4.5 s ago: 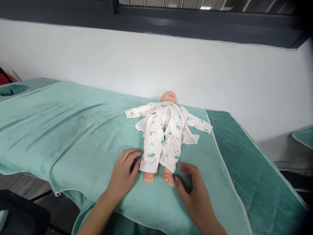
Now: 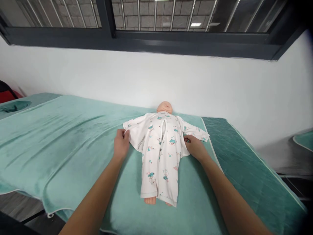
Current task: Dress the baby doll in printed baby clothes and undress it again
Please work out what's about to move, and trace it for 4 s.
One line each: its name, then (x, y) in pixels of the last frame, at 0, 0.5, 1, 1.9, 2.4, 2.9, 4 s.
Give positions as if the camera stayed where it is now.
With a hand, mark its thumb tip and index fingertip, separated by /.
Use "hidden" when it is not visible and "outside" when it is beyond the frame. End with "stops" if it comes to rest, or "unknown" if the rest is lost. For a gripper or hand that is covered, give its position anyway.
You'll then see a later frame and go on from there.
white printed baby pants: (161, 153) (161, 153) (161, 153) (161, 143) (161, 144) (161, 143) (162, 150)
left hand: (131, 132)/(130, 134) (121, 137)/(121, 133) (122, 140)/(125, 134) (157, 113)/(157, 114) (156, 111)/(155, 114) (157, 113)/(158, 114) (148, 125)/(150, 124)
right hand: (183, 140)/(181, 140) (188, 142)/(193, 149) (205, 146)/(208, 145) (167, 114)/(170, 117) (169, 112)/(170, 117) (168, 113)/(170, 116) (178, 125)/(177, 128)

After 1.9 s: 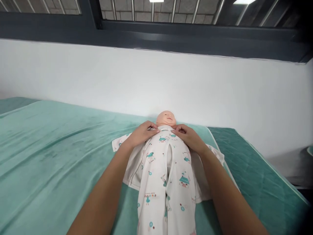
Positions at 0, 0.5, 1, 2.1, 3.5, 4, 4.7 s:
white printed baby pants: (167, 180) (167, 178) (167, 175) (168, 188) stops
left hand: (159, 131)/(158, 130) (158, 126)/(156, 129) (158, 128)/(160, 129) (147, 147)/(149, 144) (149, 155)/(151, 148) (150, 154)/(152, 149) (149, 151)/(147, 149)
right hand: (172, 131)/(176, 134) (175, 128)/(176, 133) (173, 128)/(176, 132) (187, 146)/(185, 150) (184, 157)/(184, 160) (183, 159)/(183, 160) (185, 157)/(186, 161)

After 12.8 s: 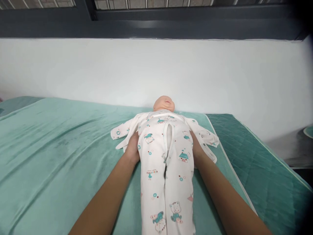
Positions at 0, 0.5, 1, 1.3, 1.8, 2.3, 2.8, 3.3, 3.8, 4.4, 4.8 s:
left hand: (148, 129)/(150, 130) (147, 128)/(152, 133) (149, 119)/(150, 120) (150, 125)/(151, 125) (151, 121)/(149, 123) (151, 118)/(154, 116) (145, 129)/(148, 120) (140, 154)/(145, 140) (139, 152)/(146, 141) (141, 153)/(146, 146) (141, 152)/(146, 144)
right hand: (179, 132)/(176, 130) (182, 136)/(181, 130) (176, 118)/(176, 119) (176, 124)/(177, 125) (176, 123)/(176, 126) (175, 118)/(177, 120) (189, 130)/(183, 122) (199, 198)/(195, 184) (164, 227)/(157, 221) outside (190, 233)/(184, 220)

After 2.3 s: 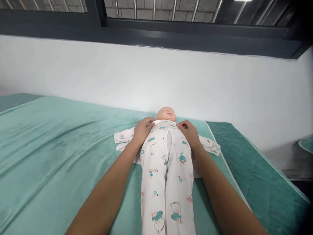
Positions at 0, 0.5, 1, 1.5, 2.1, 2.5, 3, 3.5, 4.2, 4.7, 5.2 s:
white printed baby pants: (167, 168) (168, 175) (168, 175) (167, 171) (170, 181) (168, 173) (169, 179) (169, 183) (170, 188) (168, 166) (171, 167)
left hand: (154, 123)/(157, 121) (147, 134)/(151, 125) (142, 160)/(148, 145) (141, 157)/(148, 146) (143, 158)/(148, 151) (142, 157)/(148, 149) (140, 158)/(147, 154) (141, 158)/(147, 155) (147, 172)/(152, 173) (150, 172)/(155, 163) (148, 167)/(152, 164)
right hand: (178, 124)/(179, 126) (192, 137)/(186, 129) (204, 209)/(200, 195) outside/(159, 234) outside outside/(188, 234) outside outside outside (178, 177)/(174, 173) (176, 184)/(172, 174)

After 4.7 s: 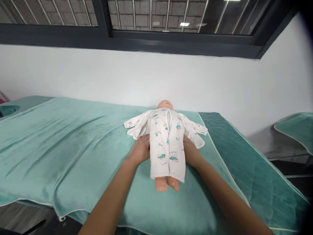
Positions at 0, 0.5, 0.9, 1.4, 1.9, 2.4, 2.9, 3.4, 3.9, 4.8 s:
white printed baby pants: (167, 141) (169, 140) (166, 144) (165, 147) stops
white printed baby shirt: (165, 113) (165, 113) (165, 113) (165, 113) (163, 117) (162, 121) (161, 123) (162, 129) (165, 131) (164, 133)
left hand: (154, 147)/(157, 141) (152, 144)/(155, 142) (146, 151)/(149, 153) (146, 149)/(146, 153) (134, 143)/(134, 140) (132, 138)/(129, 137) (166, 135)/(163, 139) (159, 109)/(159, 112) (166, 107)/(167, 109) (167, 109)/(165, 108)
right hand: (174, 147)/(171, 146) (173, 149)/(169, 145) (172, 150)/(170, 148) (182, 151)/(181, 154) (197, 139)/(201, 142) (174, 149)/(179, 150) (170, 111)/(174, 117) (169, 108)/(171, 114) (168, 107)/(167, 110) (164, 114)/(165, 112)

